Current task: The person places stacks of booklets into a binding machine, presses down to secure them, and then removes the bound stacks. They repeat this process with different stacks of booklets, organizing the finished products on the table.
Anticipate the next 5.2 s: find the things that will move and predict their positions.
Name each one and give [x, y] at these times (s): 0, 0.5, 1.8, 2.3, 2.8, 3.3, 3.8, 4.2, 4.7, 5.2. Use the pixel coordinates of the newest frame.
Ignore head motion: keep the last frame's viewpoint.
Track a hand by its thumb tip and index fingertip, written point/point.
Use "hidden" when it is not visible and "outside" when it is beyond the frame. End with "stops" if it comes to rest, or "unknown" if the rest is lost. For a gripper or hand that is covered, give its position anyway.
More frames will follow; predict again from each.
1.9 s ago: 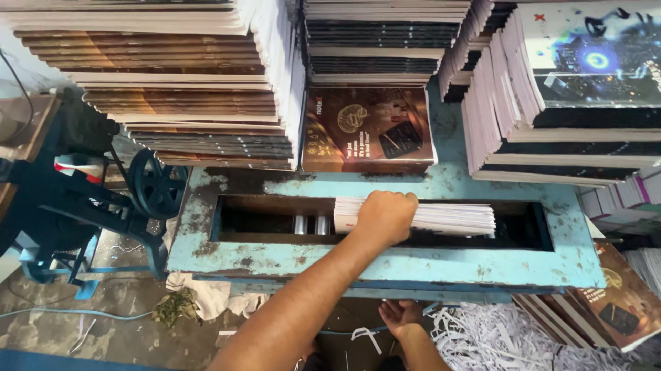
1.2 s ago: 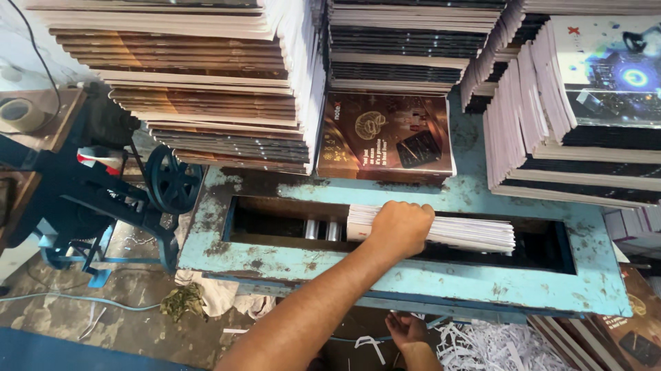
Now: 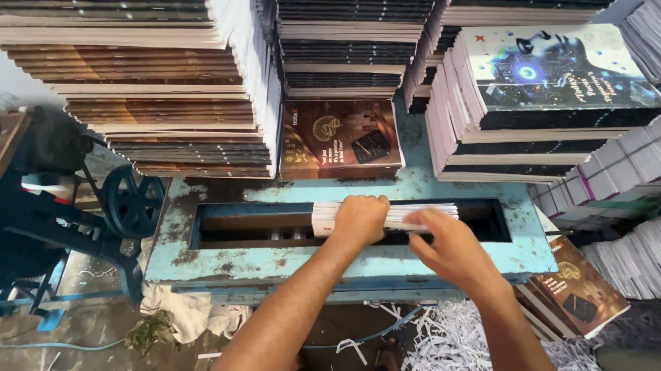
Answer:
left hand: [376, 225]/[378, 211] [383, 224]/[381, 204] [364, 231]/[361, 211] [366, 232]/[361, 210] [366, 232]/[362, 210] [366, 232]/[362, 210] [365, 231]/[362, 211] [365, 231]/[363, 208] [367, 233]/[366, 210] [367, 235]/[363, 204]
right hand: [414, 241]/[412, 223] [389, 236]/[394, 205] [387, 237]/[392, 211] stops

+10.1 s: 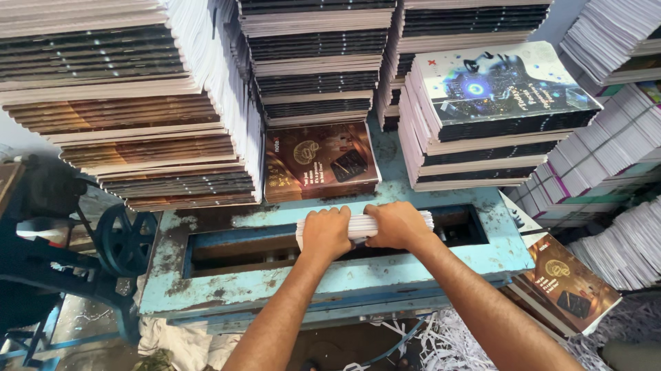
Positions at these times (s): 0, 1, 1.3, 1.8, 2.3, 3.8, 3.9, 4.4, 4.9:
stack of blue-and-white booklets with face cover: [365, 228] [364, 229] [368, 224] [366, 200] [394, 195] [540, 63] [537, 62] [512, 73] [513, 73]
left hand: [350, 240]/[344, 221] [350, 242]/[345, 219] [350, 244]/[331, 193] [287, 216]/[284, 201] [368, 206]/[364, 199] [348, 135]/[333, 122] [343, 141]/[329, 130] [330, 154]/[316, 143] [324, 177]/[323, 180]
right hand: [369, 243]/[373, 219] [371, 243]/[364, 216] [376, 240]/[370, 210] [404, 220]/[416, 192] [434, 222]/[430, 191] [566, 82]/[559, 76] [555, 73]/[551, 69] [511, 71]/[509, 77] [522, 78]/[506, 91]

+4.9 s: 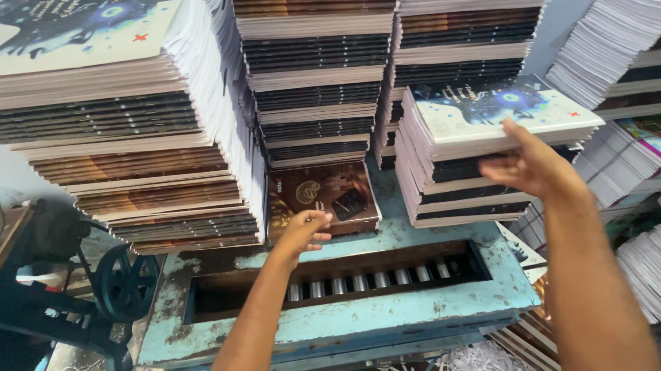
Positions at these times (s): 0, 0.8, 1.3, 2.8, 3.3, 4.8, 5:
stack of brown-cover booklets: [322, 198] [322, 198] [307, 202] [331, 248] [330, 219] stops
left hand: [327, 216]/[326, 218] [284, 260]/[263, 241] [283, 259]/[266, 242] [298, 265]/[301, 263] [295, 246]/[289, 229] [331, 227]/[311, 165] [317, 212]/[312, 185]
right hand: [507, 123]/[495, 133] [381, 217]/[383, 225] [367, 210]/[371, 215] [396, 244]/[395, 241] [390, 225]/[392, 213] [388, 213]/[385, 203] [392, 219]/[398, 206]

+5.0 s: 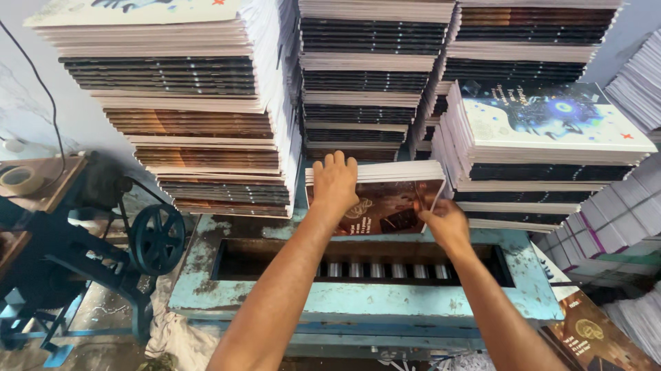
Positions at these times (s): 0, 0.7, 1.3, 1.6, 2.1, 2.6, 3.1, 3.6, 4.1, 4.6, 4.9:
stack of brown-cover booklets: [376, 198] [372, 203] [372, 208] [374, 216] [373, 242] [393, 254] [438, 251] [433, 256] [425, 255] [388, 252] [381, 255]
left hand: [351, 195]/[350, 169] [351, 198]/[352, 174] [351, 198]/[353, 188] [351, 206]/[352, 200] [351, 230]/[353, 223] [367, 242]/[367, 234] [405, 248]/[406, 239] [404, 258]/[406, 250] [409, 265]/[399, 247] [364, 258]/[363, 247] [363, 266]/[357, 249]
right hand: [422, 214]/[431, 201] [405, 205]/[401, 171] [404, 210]/[400, 181] [408, 219]/[403, 193] [412, 250]/[406, 217] [429, 260]/[425, 230] [478, 250]/[461, 230] [463, 264]/[452, 244] [445, 266]/[442, 246] [413, 263]/[401, 235] [407, 264]/[403, 247]

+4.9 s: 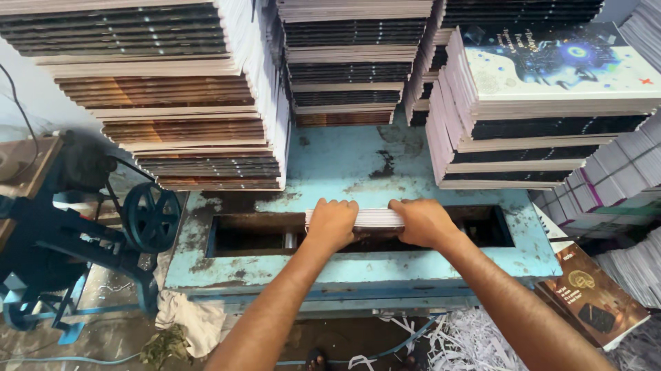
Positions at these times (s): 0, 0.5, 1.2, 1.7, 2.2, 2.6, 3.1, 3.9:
left hand: [357, 233]/[350, 216] [379, 241]/[374, 196] [379, 237]/[370, 218] [377, 237]/[370, 219] [375, 233]/[369, 216] [376, 232]/[369, 215] [376, 234]/[370, 216] [375, 238]/[369, 219]
right hand: [401, 229]/[396, 212] [407, 233]/[403, 215] [491, 261]/[485, 269] [405, 316]/[397, 315] [398, 317]/[390, 314] [396, 315]/[387, 306] [395, 311]/[386, 305] [482, 321]/[487, 318]

